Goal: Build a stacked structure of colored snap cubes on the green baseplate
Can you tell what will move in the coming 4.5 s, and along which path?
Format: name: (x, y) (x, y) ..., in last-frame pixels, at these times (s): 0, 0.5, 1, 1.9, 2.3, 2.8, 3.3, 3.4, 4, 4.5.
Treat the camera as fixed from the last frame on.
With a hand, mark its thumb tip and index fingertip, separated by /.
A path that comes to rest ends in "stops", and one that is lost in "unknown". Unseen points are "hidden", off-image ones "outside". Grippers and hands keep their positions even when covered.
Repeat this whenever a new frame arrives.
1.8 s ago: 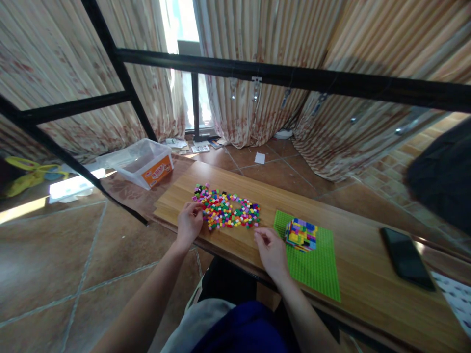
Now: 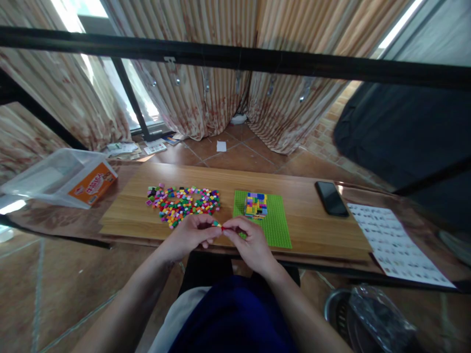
red snap cube: (222, 228) (240, 233) (246, 238) (274, 212) (261, 200) (258, 198) (259, 200) (259, 200) hidden hidden
yellow and green joined snap cubes: (218, 226) (233, 232) hidden hidden hidden hidden hidden hidden hidden hidden
left hand: (223, 231)/(219, 233) (235, 224)/(235, 239) (247, 238)/(243, 246) (213, 220)/(210, 225) stops
right hand: (224, 232)/(219, 230) (236, 240)/(234, 233) (242, 244)/(241, 238) (276, 209)/(277, 209) (266, 201)/(260, 200) (260, 198)/(257, 202) (265, 198)/(265, 196) (264, 199)/(265, 193) (257, 199)/(259, 195) (258, 197)/(260, 195)

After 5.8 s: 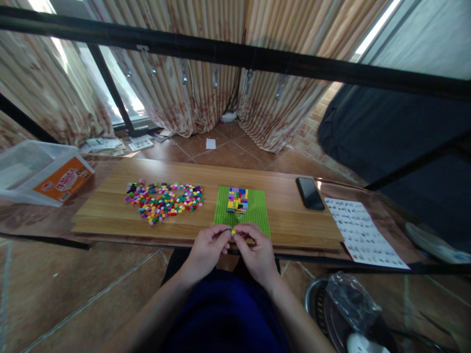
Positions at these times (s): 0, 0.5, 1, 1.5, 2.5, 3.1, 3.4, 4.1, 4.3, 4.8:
yellow and green joined snap cubes: (233, 232) (228, 232) (223, 239) (223, 238) hidden hidden hidden hidden hidden hidden
left hand: (235, 233)/(236, 236) (230, 233)/(232, 240) (225, 237)/(224, 238) (222, 239)/(224, 243) (217, 242)/(219, 250) (183, 219)/(184, 225) (181, 215)/(183, 216) (157, 188)/(166, 185) (158, 189)/(167, 188) (157, 188)/(163, 185)
right hand: (237, 236)/(232, 232) (230, 237)/(225, 236) (223, 242)/(221, 245) (222, 241)/(221, 242) (217, 242)/(217, 252) (212, 224)/(212, 230) (197, 214)/(197, 216) (200, 225)/(196, 227) (208, 230)/(203, 231) (210, 230)/(204, 231)

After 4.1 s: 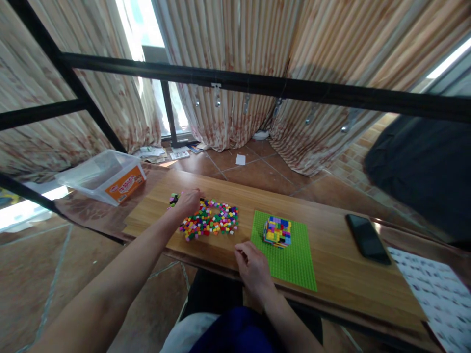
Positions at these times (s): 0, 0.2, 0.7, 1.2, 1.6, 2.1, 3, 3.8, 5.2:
dark snap cube: hidden hidden hidden hidden (240, 230) (280, 255) (284, 225) hidden hidden
left hand: (197, 202)/(205, 199) (197, 203)/(205, 202) (198, 201)/(202, 199) (201, 201)/(204, 200) (240, 234)/(241, 226) (278, 259)/(276, 253) (270, 239)/(280, 226) (270, 240)/(286, 228) (238, 248)/(249, 231)
right hand: (238, 252)/(232, 252) (246, 259)/(240, 259) (248, 260)/(242, 260) (251, 264)/(244, 264) (257, 258)/(253, 244) (285, 261)/(279, 255) (286, 229)/(284, 222) (291, 236)/(285, 228) (297, 255)/(289, 246)

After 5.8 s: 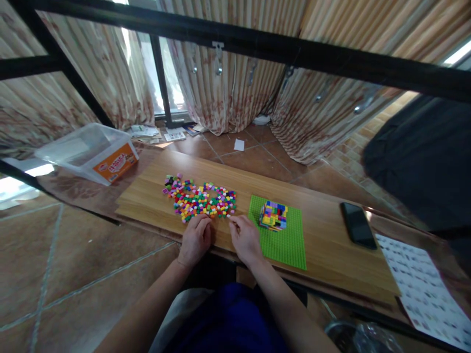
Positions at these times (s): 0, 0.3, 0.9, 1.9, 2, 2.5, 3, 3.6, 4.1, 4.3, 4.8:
yellow snap cube: hidden hidden hidden (241, 214) (260, 217) (288, 211) (286, 210) (282, 208) (282, 206) hidden hidden
right hand: (232, 223)/(226, 221) (227, 215)/(223, 213) (222, 209)/(222, 206) (244, 213)/(241, 215) (264, 218)/(260, 218) (291, 212)/(285, 212) (288, 213)/(282, 213) (286, 214)/(277, 210) (289, 219)/(279, 207) stops

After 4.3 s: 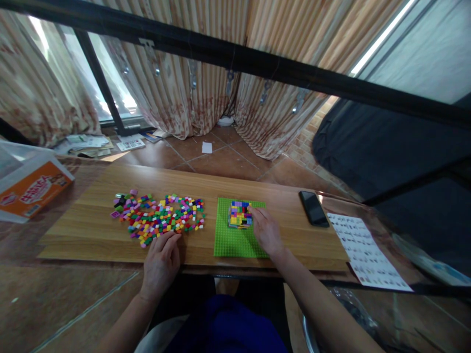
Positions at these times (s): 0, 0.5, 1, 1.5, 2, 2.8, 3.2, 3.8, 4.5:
green snap cube: hidden hidden hidden hidden hidden (197, 212) (258, 213) (248, 209) hidden
right hand: (255, 217)/(246, 209) (256, 217)/(247, 207) (249, 211)/(242, 207) (202, 210)/(201, 213) (195, 212)/(192, 208) (202, 215)/(196, 213) (257, 215)/(257, 214) (252, 211)/(246, 211) (253, 203)/(249, 205)

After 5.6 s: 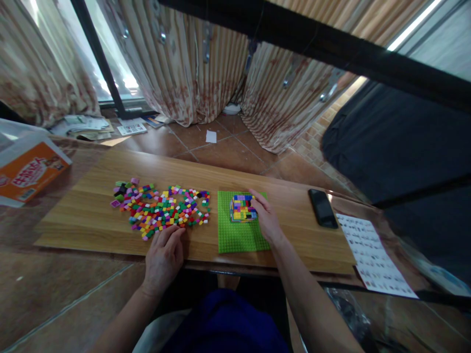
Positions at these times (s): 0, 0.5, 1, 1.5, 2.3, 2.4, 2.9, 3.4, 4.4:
green baseplate with cube structure: (243, 221) (243, 221) (243, 221) (243, 221) (246, 233) (247, 233) (258, 238) stops
pile of colored snap cubes: (161, 207) (161, 207) (161, 207) (161, 207) (161, 207) (161, 207) (161, 207) (164, 209) (175, 207)
left hand: (179, 238)/(185, 229) (179, 239)/(186, 229) (179, 239)/(186, 229) (179, 239)/(186, 230) (178, 239)/(185, 230) (178, 239)/(186, 230) (145, 251)/(141, 236) (161, 230)/(138, 217) (145, 192)/(149, 191)

